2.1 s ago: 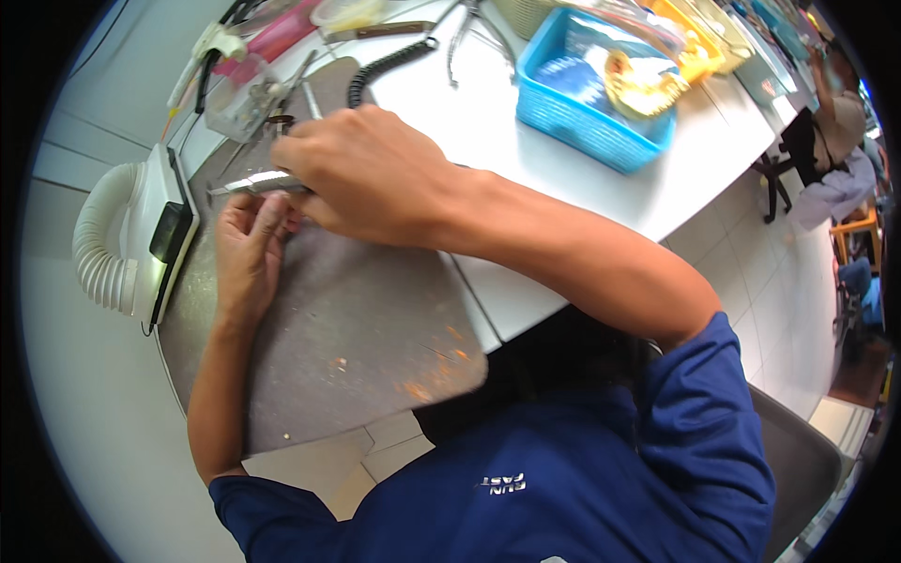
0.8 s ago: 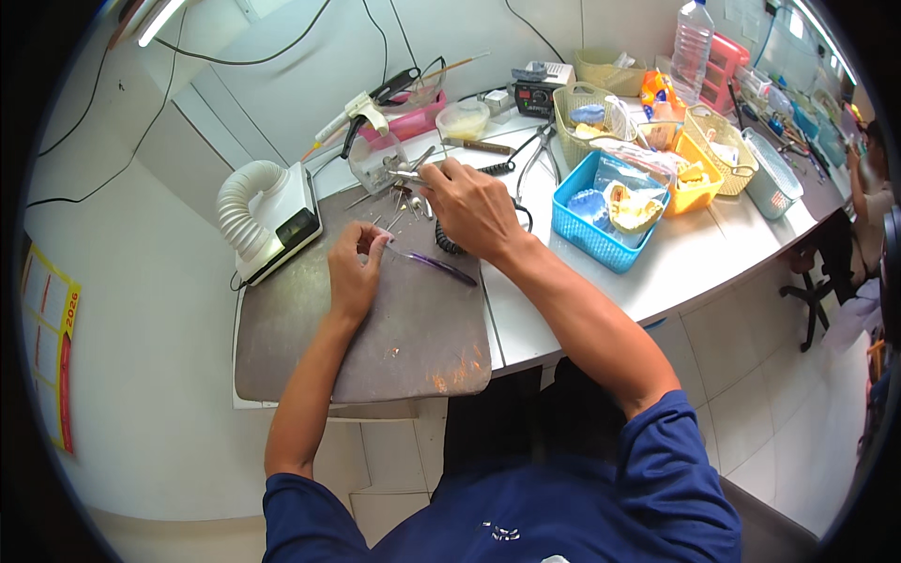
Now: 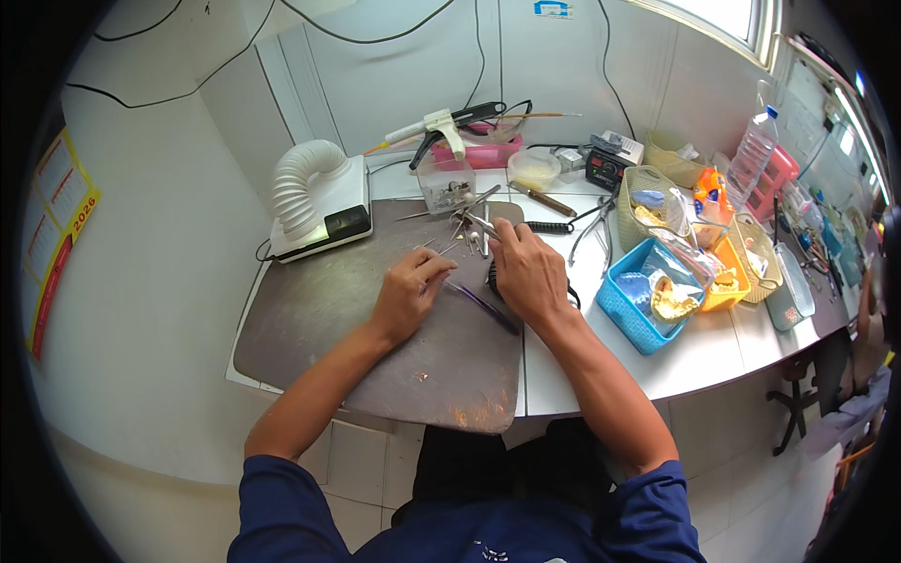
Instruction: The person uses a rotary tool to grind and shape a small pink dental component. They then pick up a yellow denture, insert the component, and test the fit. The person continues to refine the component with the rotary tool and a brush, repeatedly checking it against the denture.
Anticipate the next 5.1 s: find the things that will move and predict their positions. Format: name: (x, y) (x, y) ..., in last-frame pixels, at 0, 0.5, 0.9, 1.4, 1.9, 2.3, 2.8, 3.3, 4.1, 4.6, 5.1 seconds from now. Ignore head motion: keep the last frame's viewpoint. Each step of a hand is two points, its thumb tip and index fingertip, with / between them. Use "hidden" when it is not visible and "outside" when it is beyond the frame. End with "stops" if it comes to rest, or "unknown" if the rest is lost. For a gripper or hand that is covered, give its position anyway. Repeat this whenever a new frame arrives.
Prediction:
black and silver rotary handpiece: (496, 234) (521, 282) (527, 269) (542, 244) (553, 253) (567, 233) (533, 235) (535, 237) (539, 227) (545, 237) (522, 255)
small dark disc bur: hidden hidden hidden hidden hidden hidden hidden hidden hidden (523, 183) (495, 202)
left hand: (448, 276)/(451, 268) (458, 355)/(481, 341) (456, 348)/(475, 327) (476, 329)/(486, 320) (491, 339)/(497, 324) (445, 229)/(445, 218) (444, 179)/(443, 177) (442, 198)/(444, 190) (430, 280)/(432, 272) (541, 292)/(542, 250) (541, 300)/(542, 275)
right hand: (492, 244)/(502, 234) (505, 281)/(526, 280) (515, 274)/(528, 260) (524, 246)/(547, 249) (543, 253)/(558, 249) (560, 236)/(566, 218) (528, 243)/(535, 227) (529, 244)/(537, 230) (532, 234)/(541, 212) (537, 243)/(536, 199) (503, 267)/(518, 214)

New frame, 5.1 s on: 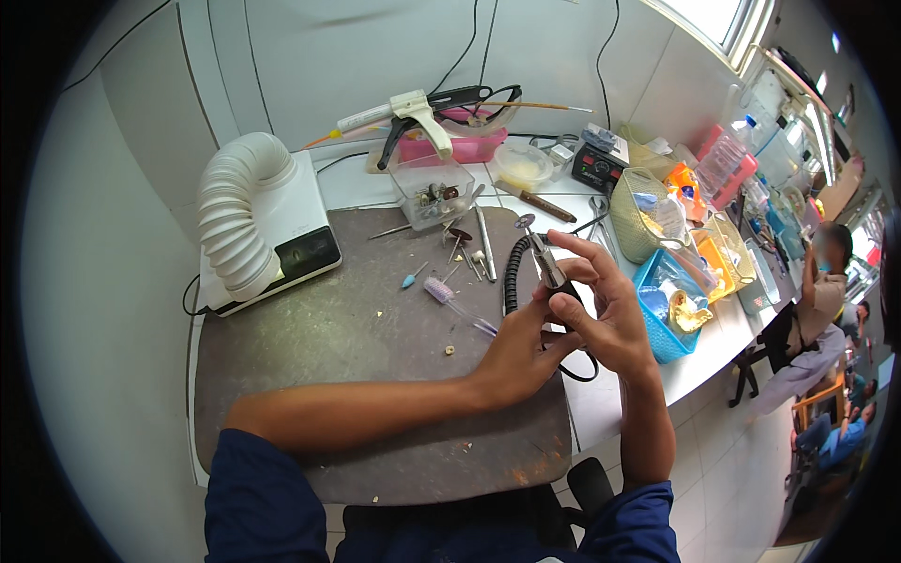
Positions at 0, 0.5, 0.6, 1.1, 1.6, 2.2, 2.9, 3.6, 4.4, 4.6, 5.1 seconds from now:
black and silver rotary handpiece: (558, 284) (561, 291) (563, 294) (575, 314) (591, 371) (594, 365) (563, 306) (543, 257) (550, 259) stops
small tooth-shaped dental component: (449, 350) (449, 350) (449, 350) (449, 350) (449, 350) (449, 350) (449, 350) (449, 350) (449, 350) (449, 350) (474, 313)
small dark disc bur: (525, 221) (510, 215) (510, 217) (475, 174) (483, 312) stops
left hand: (580, 332)/(573, 301) (583, 325)/(574, 293) (586, 326)/(576, 297) (591, 340)/(584, 317) (598, 378)/(610, 351) (601, 373)/(605, 343) (586, 335)/(578, 321) (486, 298)/(489, 267) outside outside (473, 333)/(475, 317)
right hand: (547, 304)/(553, 236) (550, 269)/(552, 246) (542, 254)/(546, 237) (482, 199)/(492, 203) (564, 183)/(580, 184) (596, 166)/(607, 148) (563, 221)/(574, 212) (555, 284)/(558, 256) (547, 290)/(551, 285) (480, 350)/(473, 336) (490, 323)/(487, 311)

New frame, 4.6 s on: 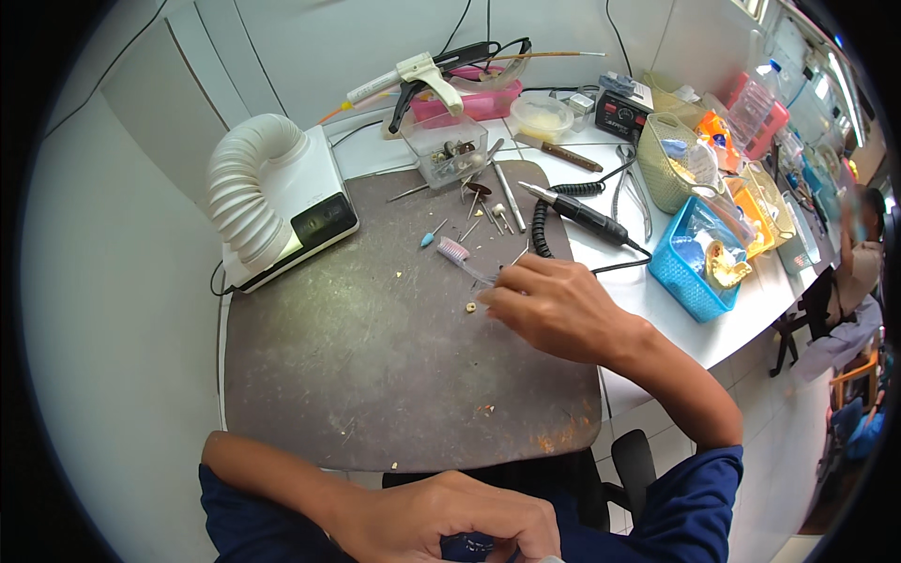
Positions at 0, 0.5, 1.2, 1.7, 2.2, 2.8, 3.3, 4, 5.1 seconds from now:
purple toothbrush: (481, 277) (481, 277) (481, 277) (500, 294) (531, 228) (513, 269) (515, 273) (508, 268) (546, 262)
small tooth-shaped dental component: (470, 307) (492, 271) (496, 308) (483, 294) (470, 279) hidden hidden hidden (470, 269)
left hand: outside (486, 289)/(490, 273) (483, 306)/(494, 295) (480, 295)/(485, 276) (468, 279)/(471, 264) (471, 274)/(471, 267) (473, 277)/(474, 271) (466, 272)/(467, 263) (472, 270)/(470, 261)
right hand: (502, 310)/(494, 295) (510, 280)/(504, 267) (512, 310)/(498, 293) (523, 308)/(534, 296) (560, 251)/(551, 232) (538, 275)/(531, 257) (539, 274)/(531, 256) (535, 273)/(526, 253) (564, 269)/(555, 248)

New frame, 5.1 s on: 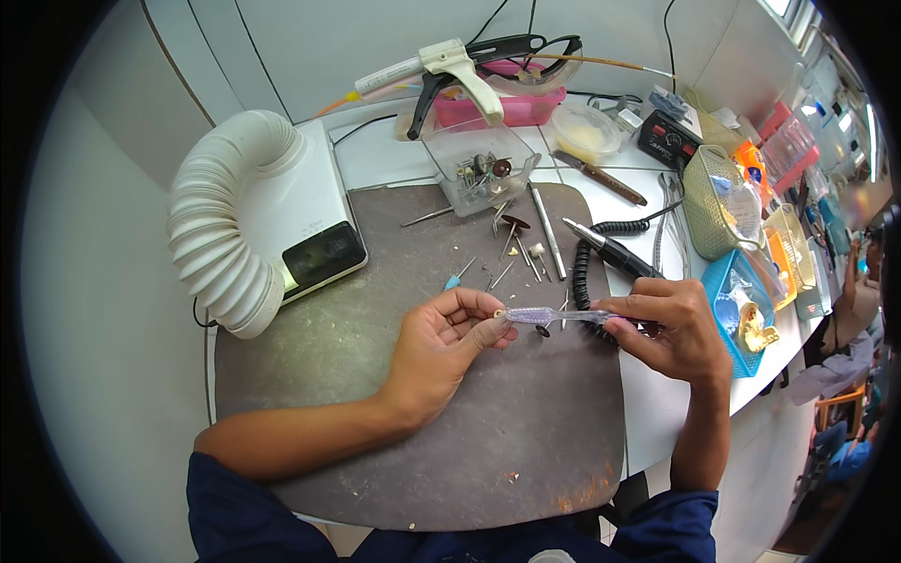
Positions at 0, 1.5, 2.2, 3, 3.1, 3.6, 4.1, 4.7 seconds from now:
black and silver rotary handpiece: (621, 256) (621, 256) (621, 256) (621, 256) (625, 257) (655, 222) (658, 257) (628, 281)
purple toothbrush: (586, 315) (576, 322) (540, 329) (520, 310) stops
small tooth-shaped dental component: (498, 314) hidden hidden hidden hidden (520, 369) stops
left hand: (507, 326)/(502, 310) (503, 323)/(501, 311) (510, 326)/(507, 311) (512, 382)/(522, 374) (511, 383)/(521, 376) (501, 277)/(504, 250) (495, 238)/(498, 227) (553, 213)/(562, 218)
right hand: (607, 330)/(600, 305) (602, 333)/(593, 312) (577, 336)/(568, 312) (590, 273)/(594, 232) (613, 263)/(620, 232) (639, 241)/(652, 213) (627, 259)/(649, 228) (611, 285)/(617, 229)

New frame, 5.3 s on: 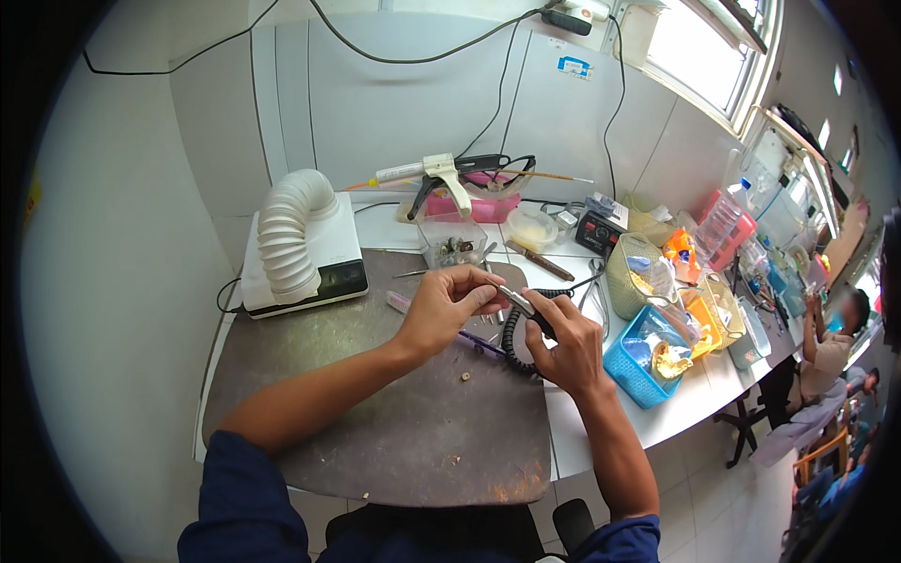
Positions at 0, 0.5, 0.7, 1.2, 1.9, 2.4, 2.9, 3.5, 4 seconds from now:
black and silver rotary handpiece: (539, 317) (538, 317) (540, 317) (537, 319) (536, 322) (535, 323) (536, 322) (532, 328) (519, 337)
left hand: (494, 286)/(501, 286) (487, 279)/(495, 279) (487, 276)/(494, 278) (488, 281)/(496, 284) (488, 286)/(493, 286) (485, 286)/(490, 289) (485, 284)/(489, 289) (491, 298)/(494, 299) (472, 317)/(476, 315)
right hand: (531, 324)/(528, 289) (531, 323)/(526, 289) (531, 324)/(527, 289) (529, 325)/(525, 291) (527, 327)/(523, 293) (526, 327)/(522, 294) (527, 328)/(523, 294) (533, 334)/(527, 303) (524, 348)/(520, 320)

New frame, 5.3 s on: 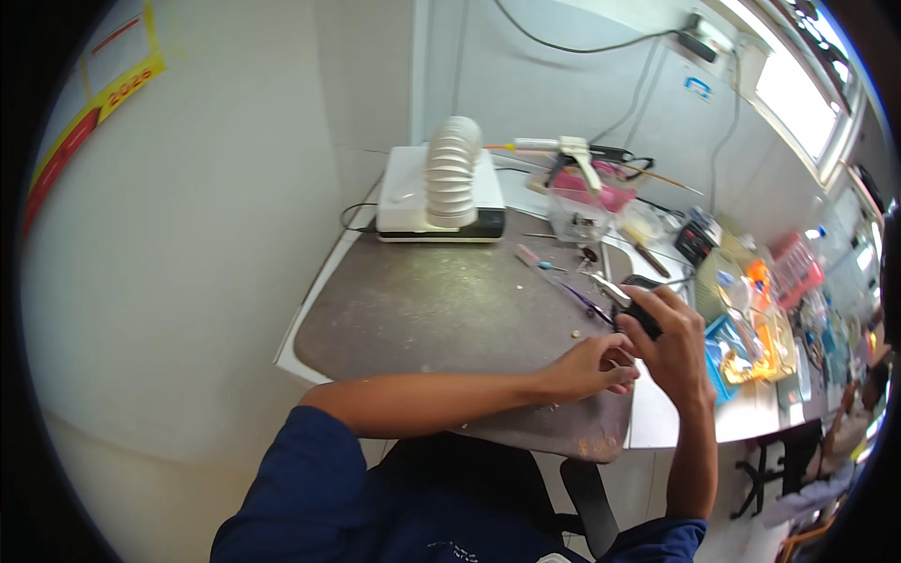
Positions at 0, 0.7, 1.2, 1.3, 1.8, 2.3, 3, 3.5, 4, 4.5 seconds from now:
black and silver rotary handpiece: (639, 312) (607, 340) (613, 337) (620, 350) (604, 378) (588, 432) (677, 306) (661, 347) (649, 340) (639, 338)
small tooth-shaped dental component: (574, 334) (574, 334) (574, 334) (574, 334) (574, 334) (574, 334) (574, 334) (584, 328) (579, 300) (585, 298)
thin metal bur: (587, 273) hidden hidden hidden (531, 406) (499, 470) (607, 271) (605, 300) hidden hidden
left hand: (636, 371)/(636, 359) (631, 387)/(641, 361) (636, 395)/(650, 365) (635, 396)/(651, 369) (632, 377)/(661, 357) (601, 390)/(631, 376) (545, 317)/(564, 304) (571, 343)/(579, 333) (577, 300)/(577, 297) (580, 299)/(581, 297)
right hand: (624, 321)/(629, 289) (594, 349)/(605, 316) (611, 345)/(616, 325) (611, 353)/(621, 331) (547, 487)/(505, 459) (536, 446)/(519, 456) (633, 277)/(611, 271) (619, 308)/(605, 299) (614, 296)/(611, 293) (602, 299)/(603, 291)

